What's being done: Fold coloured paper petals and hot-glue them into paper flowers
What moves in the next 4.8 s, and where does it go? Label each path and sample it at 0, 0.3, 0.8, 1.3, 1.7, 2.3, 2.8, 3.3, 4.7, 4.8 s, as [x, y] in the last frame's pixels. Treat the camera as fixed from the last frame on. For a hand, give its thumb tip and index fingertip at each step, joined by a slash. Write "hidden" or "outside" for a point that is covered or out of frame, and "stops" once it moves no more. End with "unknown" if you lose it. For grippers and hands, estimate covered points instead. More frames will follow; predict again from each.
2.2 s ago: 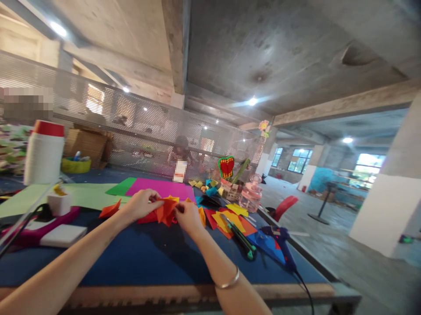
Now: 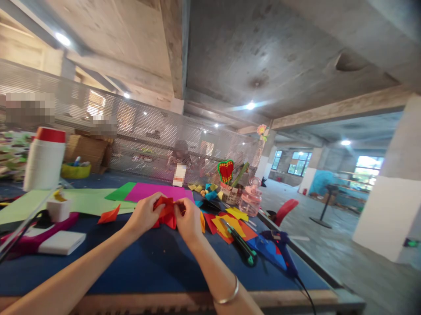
left hand: [163, 204]/[165, 204] [163, 204]/[164, 205] [168, 209]/[173, 201] [165, 212]/[166, 212] [165, 213]/[165, 213] [168, 214]/[167, 215] [174, 212]/[174, 210] [169, 209]/[169, 210] [166, 207]/[170, 206] [167, 207]/[171, 207]
right hand: [176, 205]/[174, 206] [175, 205]/[175, 206] [176, 209]/[175, 211] [173, 213]/[173, 214] [172, 214]/[167, 210] [171, 217]/[169, 219] [170, 216]/[169, 219] [171, 208]/[170, 205] [170, 209]/[169, 210] [172, 210]/[170, 212]

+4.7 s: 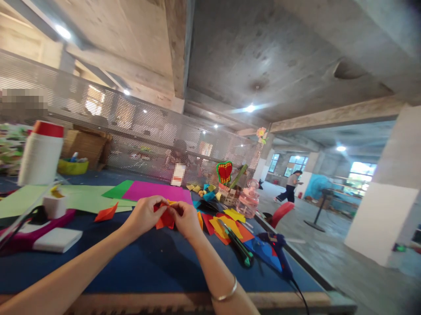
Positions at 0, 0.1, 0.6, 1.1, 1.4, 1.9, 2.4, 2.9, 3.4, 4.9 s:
left hand: [165, 206]/[169, 206] [166, 206]/[170, 206] [164, 206]/[166, 208] [165, 206]/[167, 209] [159, 198]/[160, 200] [166, 208]/[170, 206] [162, 203]/[163, 204] [164, 203]/[164, 204] [162, 201]/[161, 202] [170, 204]/[169, 206]
right hand: [169, 208]/[168, 209] [170, 209]/[168, 212] [169, 209]/[166, 213] [172, 212]/[170, 214] [162, 211]/[164, 211] [171, 215]/[169, 215] [171, 201]/[165, 206] [171, 205]/[167, 200] [168, 206]/[168, 203] [173, 208]/[169, 204]

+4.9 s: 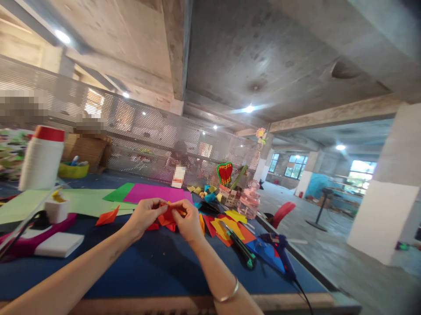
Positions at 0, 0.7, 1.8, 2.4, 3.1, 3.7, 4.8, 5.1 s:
left hand: [171, 207]/[170, 208] [168, 208]/[170, 209] [165, 211]/[168, 213] [160, 217]/[164, 221] [165, 219]/[168, 220] [167, 208]/[165, 214] [170, 207]/[170, 207] [170, 208]/[170, 207]
right hand: [174, 210]/[170, 207] [171, 208]/[170, 210] [172, 213]/[168, 214] [172, 222]/[170, 217] [172, 219]/[171, 218] [178, 205]/[178, 204] [174, 210]/[172, 207] [174, 211]/[172, 206]

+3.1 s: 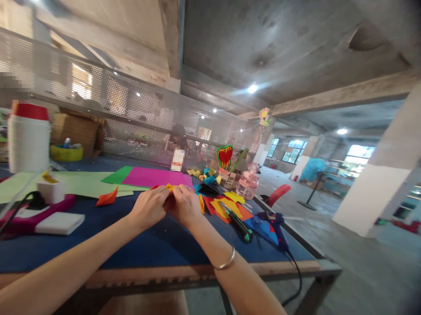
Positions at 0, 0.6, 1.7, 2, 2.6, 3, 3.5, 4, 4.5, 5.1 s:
left hand: [166, 200]/[169, 201] [167, 190]/[165, 195] [170, 188]/[171, 188] [170, 189]/[170, 188] [175, 188]/[172, 193] [168, 190]/[167, 191] [165, 193]/[167, 193] [159, 196]/[162, 196] [172, 189]/[171, 191] [169, 188]/[166, 194]
right hand: [173, 199]/[172, 198] [178, 187]/[178, 186] [174, 191]/[172, 188] [174, 192]/[172, 187] [177, 192]/[171, 192] [171, 192]/[167, 190] [171, 194]/[168, 193] [170, 196]/[168, 196] [177, 189]/[175, 189] [174, 188]/[170, 188]

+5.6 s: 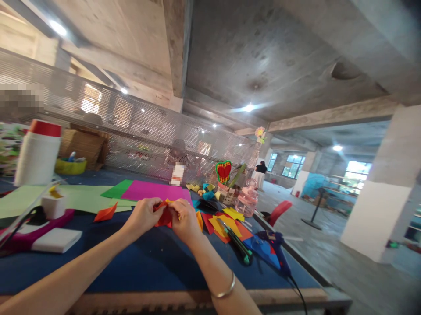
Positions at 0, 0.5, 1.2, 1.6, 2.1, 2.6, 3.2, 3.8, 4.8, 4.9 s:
left hand: [164, 205]/[162, 212] [163, 208]/[164, 214] [163, 206]/[160, 212] [165, 207]/[165, 211] [164, 207]/[164, 213] [163, 210]/[166, 213] [163, 209]/[165, 213] [166, 201]/[165, 199] [166, 210]/[172, 211] [166, 209]/[170, 211]
right hand: [170, 208]/[165, 210] [169, 211]/[168, 213] [169, 207]/[168, 211] [168, 211]/[167, 212] [170, 214]/[168, 213] [171, 213]/[169, 213] [171, 214]/[170, 212] [175, 208]/[173, 212] [174, 207]/[171, 206] [186, 212]/[181, 210]

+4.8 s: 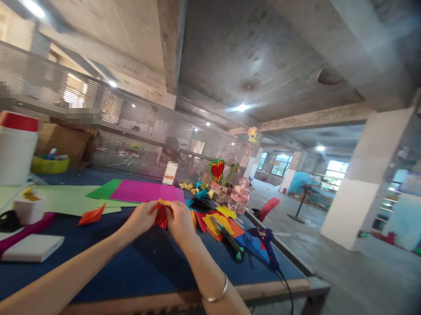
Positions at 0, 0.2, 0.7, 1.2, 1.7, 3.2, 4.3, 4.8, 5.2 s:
red and yellow folded paper flower: [161, 214] [160, 214] [158, 214] [156, 214] [155, 214] [150, 213] stops
dark blue hot glue gun: [264, 238] [264, 238] [268, 242] [234, 240] [183, 237] [177, 233] stops
right hand: [167, 207]/[163, 206] [179, 213]/[174, 210] [280, 250]/[279, 245] unknown

